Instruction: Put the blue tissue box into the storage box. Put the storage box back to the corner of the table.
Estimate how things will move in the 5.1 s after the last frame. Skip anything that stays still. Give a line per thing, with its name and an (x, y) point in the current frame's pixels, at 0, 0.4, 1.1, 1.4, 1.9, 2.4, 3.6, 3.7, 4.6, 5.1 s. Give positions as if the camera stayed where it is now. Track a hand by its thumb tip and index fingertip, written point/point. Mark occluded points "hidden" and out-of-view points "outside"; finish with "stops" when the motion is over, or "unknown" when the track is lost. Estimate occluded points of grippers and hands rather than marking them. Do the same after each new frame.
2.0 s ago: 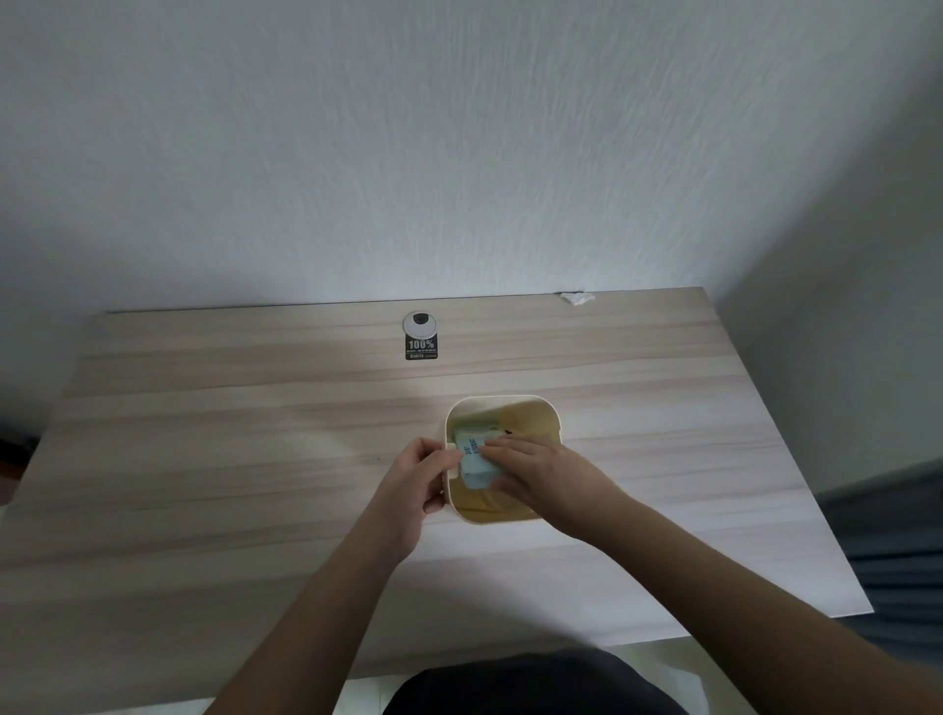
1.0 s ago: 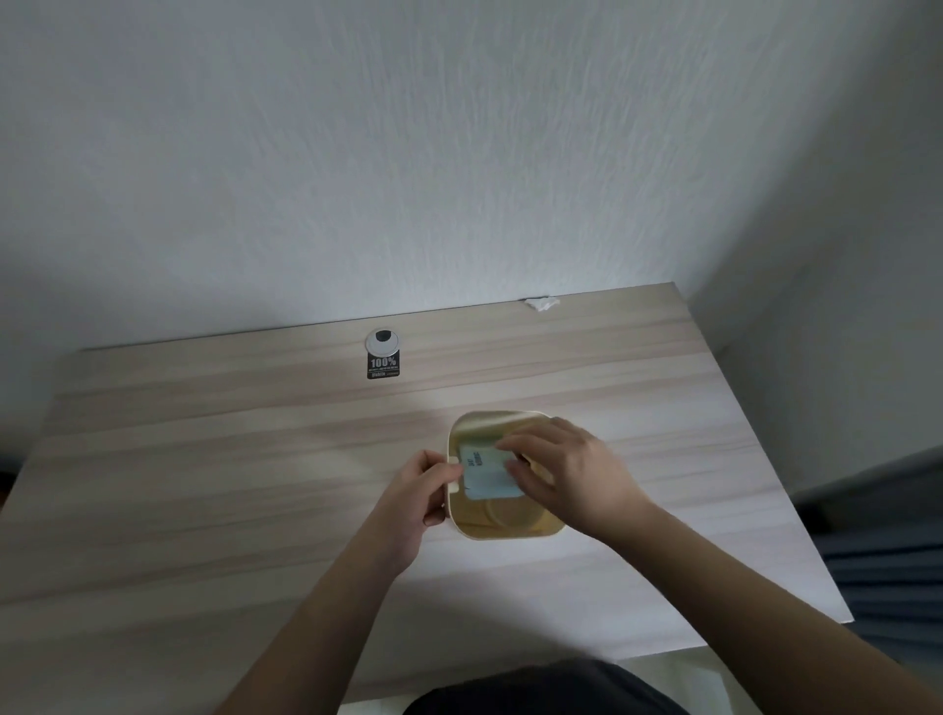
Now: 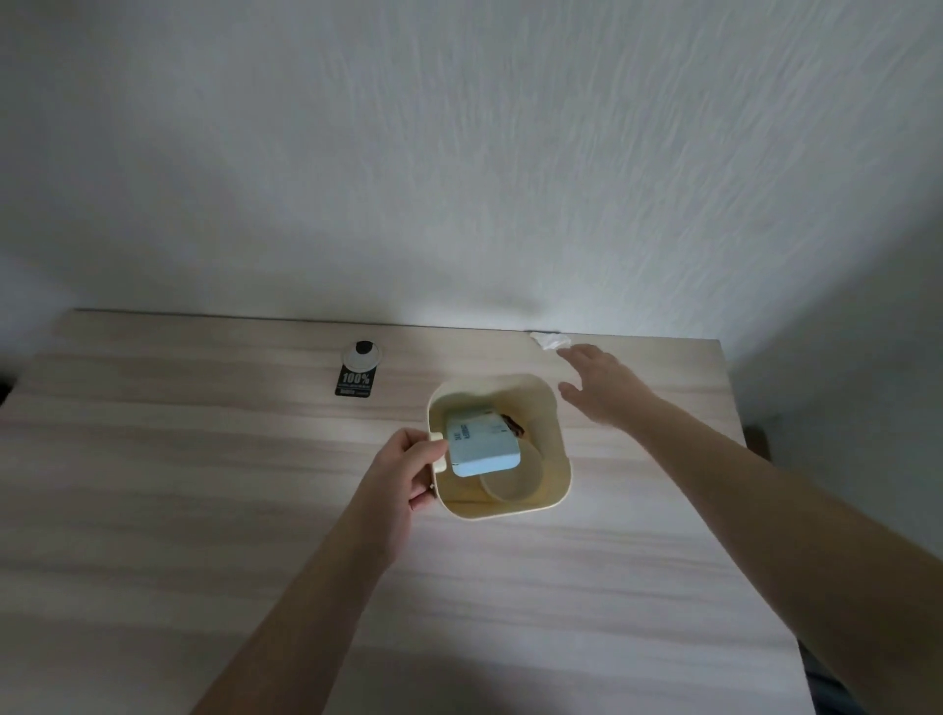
cream plastic storage box: (498, 447) (486, 423) (467, 448) (486, 468) (477, 500) (405, 581) outside outside outside hidden
light blue tissue box: (482, 444) (470, 420) (451, 447) (468, 468) (458, 499) (384, 575) outside outside outside hidden
small white wrapper scrap: (551, 341) (546, 337) (542, 394) (526, 420) hidden hidden hidden hidden hidden hidden
left hand: (440, 445)/(438, 459) (432, 429)/(431, 441) (417, 457)/(408, 469) (435, 475)/(427, 485) (417, 507)/(409, 511) (332, 582)/(323, 580) outside outside outside unknown
right hand: (562, 382)/(562, 347) (545, 369)/(541, 338) (554, 400)/(546, 397) (544, 436)/(548, 429) (567, 445)/(583, 473) (509, 566)/(532, 590) outside outside outside unknown

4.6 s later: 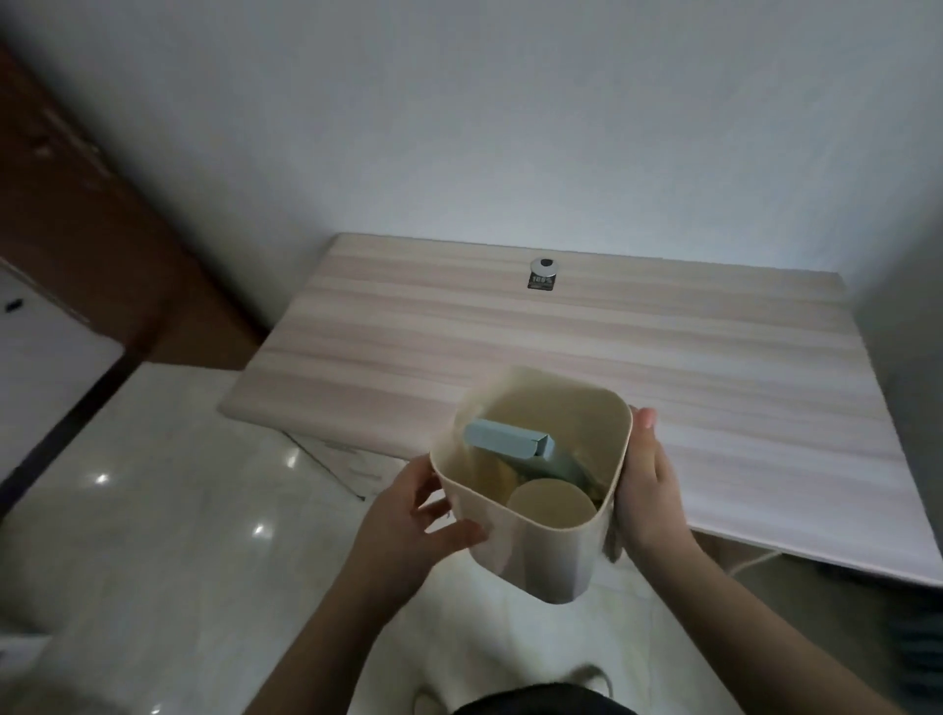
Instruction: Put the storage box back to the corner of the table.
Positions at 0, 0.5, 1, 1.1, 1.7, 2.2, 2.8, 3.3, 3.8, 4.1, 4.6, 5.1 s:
cream plastic storage box: (532, 479) (117, 566) outside outside outside outside outside outside (60, 217) (91, 192) (183, 194) (271, 202)
light blue tissue box: (516, 447) (98, 538) outside outside outside outside outside outside (60, 206) (93, 183) (188, 184) (276, 195)
left hand: (487, 532)/(469, 460) (107, 626)/(86, 562) outside outside (7, 452)/outside outside outside outside (54, 247)/(45, 211) (79, 216)/(90, 185) (164, 212)/(186, 173) (253, 223)/(284, 189)
right hand: (643, 413)/(581, 417) (178, 476)/(215, 464) outside/(35, 506) outside/(42, 495) (20, 381)/(41, 359) outside outside (35, 242)/(34, 258) (115, 215)/(107, 222) (139, 194)/(135, 203) (222, 214)/(223, 213) (304, 221)/(301, 217)

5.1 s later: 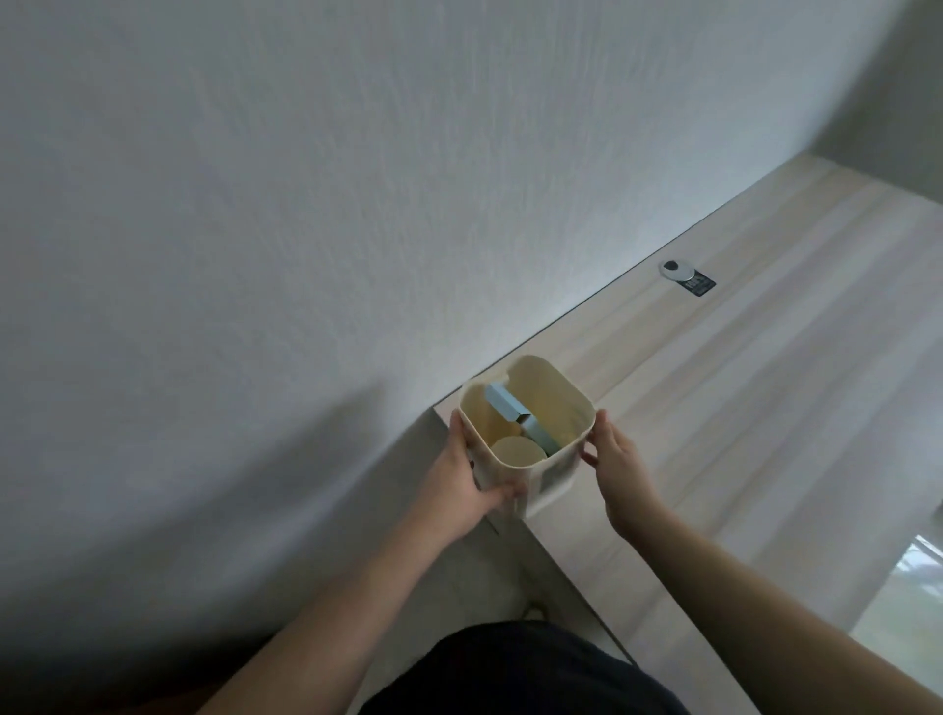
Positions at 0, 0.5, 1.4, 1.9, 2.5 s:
cream plastic storage box: (525, 432) (531, 401) (535, 391) (520, 354) (514, 347)
light blue tissue box: (517, 414) (525, 391) (528, 383) (514, 347) (509, 340)
left hand: (534, 487)/(478, 401) (535, 455)/(494, 377) (447, 384)/(481, 395) (452, 357)/(477, 365) (449, 359)/(477, 364)
right hand: (597, 411)/(561, 413) (592, 402)/(566, 396) (582, 410)/(577, 411) (571, 372)/(561, 371) (563, 379)/(553, 381)

